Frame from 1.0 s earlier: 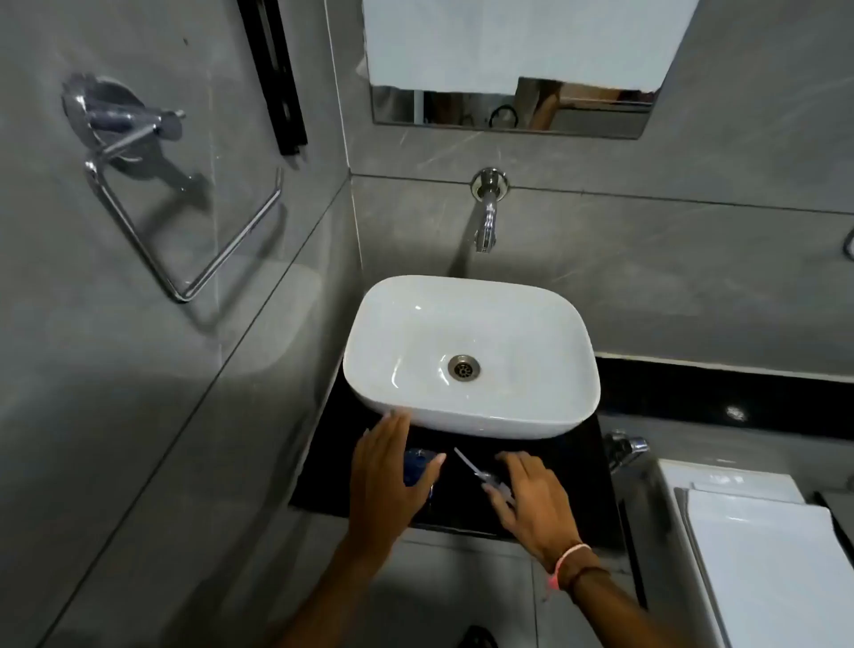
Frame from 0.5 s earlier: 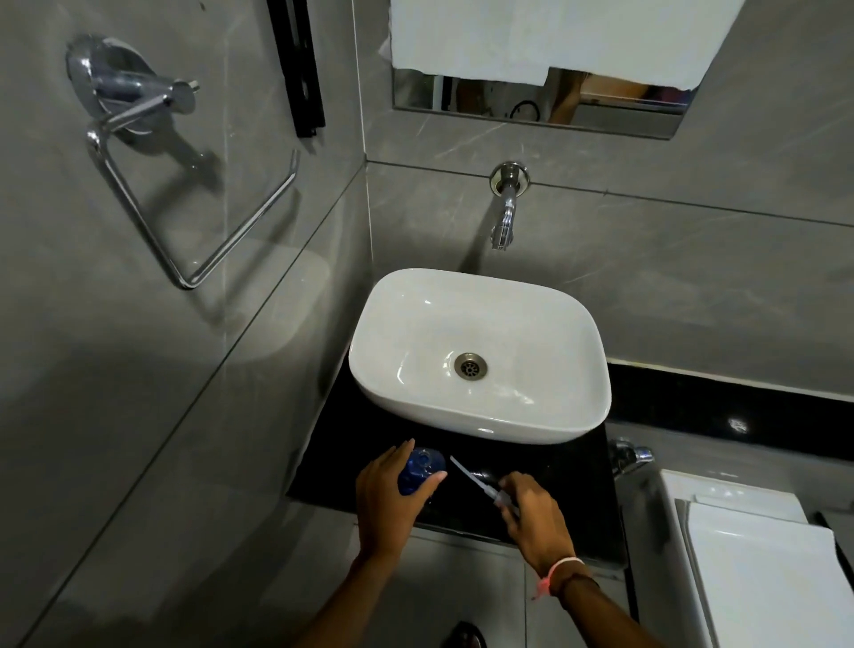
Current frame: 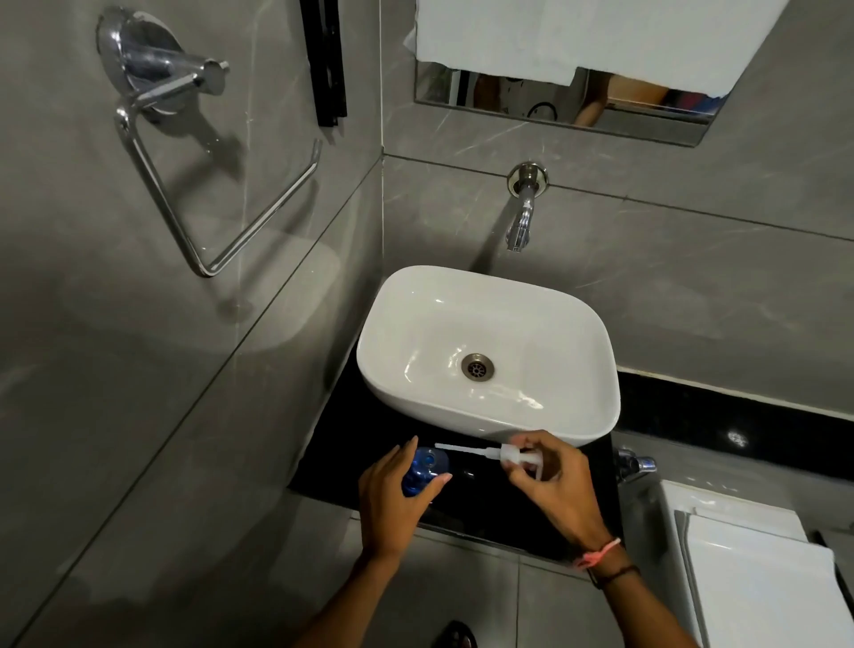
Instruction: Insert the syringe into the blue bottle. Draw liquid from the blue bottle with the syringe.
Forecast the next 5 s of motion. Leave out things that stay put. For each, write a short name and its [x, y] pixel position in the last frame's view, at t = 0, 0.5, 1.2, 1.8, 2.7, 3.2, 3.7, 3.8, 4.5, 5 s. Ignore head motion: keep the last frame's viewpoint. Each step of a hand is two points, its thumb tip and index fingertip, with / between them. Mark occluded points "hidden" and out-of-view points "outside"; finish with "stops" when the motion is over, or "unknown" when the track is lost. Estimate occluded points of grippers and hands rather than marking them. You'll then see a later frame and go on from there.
white pump dispenser top with tube: [507, 456] [496, 436] [427, 449] [429, 450] stops
right hand: [504, 466]/[506, 448] [491, 445]/[492, 434] [420, 467]/[432, 451] [427, 476]/[439, 456] [420, 472]/[423, 450] [418, 469]/[421, 451] [417, 467]/[421, 448] [420, 470]/[419, 448] [416, 468]/[426, 449] [428, 449]/[419, 431]

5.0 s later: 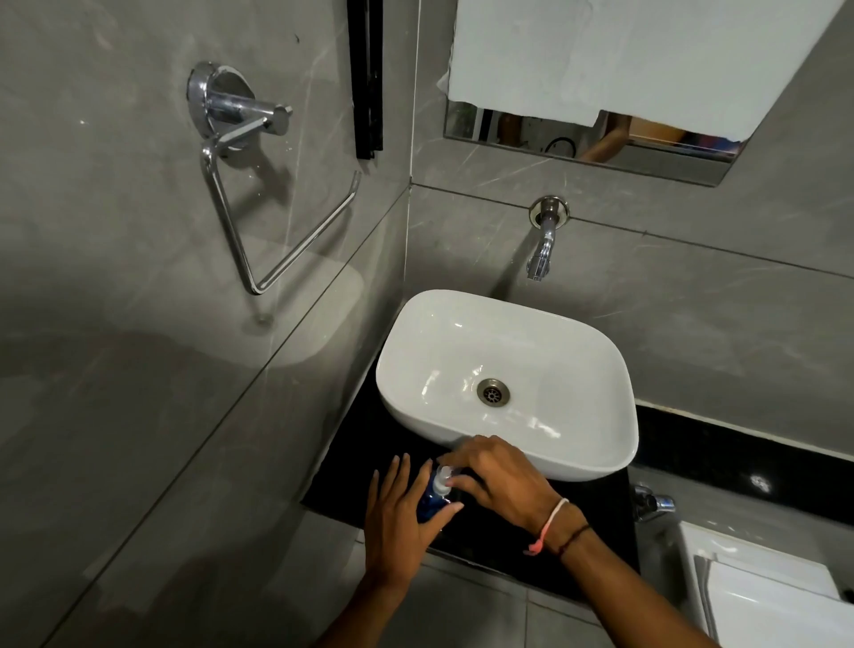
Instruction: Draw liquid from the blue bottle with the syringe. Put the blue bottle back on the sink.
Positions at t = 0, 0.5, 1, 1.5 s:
blue bottle: [435, 500] [434, 500] [440, 499] [368, 471]
white pump dispenser top with tube: [444, 478] [444, 479] [443, 479] [367, 449]
left hand: [459, 505]/[427, 469] [459, 503]/[427, 468] [465, 507]/[428, 468] [393, 479]/[364, 446]
right hand: [444, 471]/[435, 452] [443, 498]/[452, 489] [481, 451]/[502, 413] [500, 453]/[518, 435]

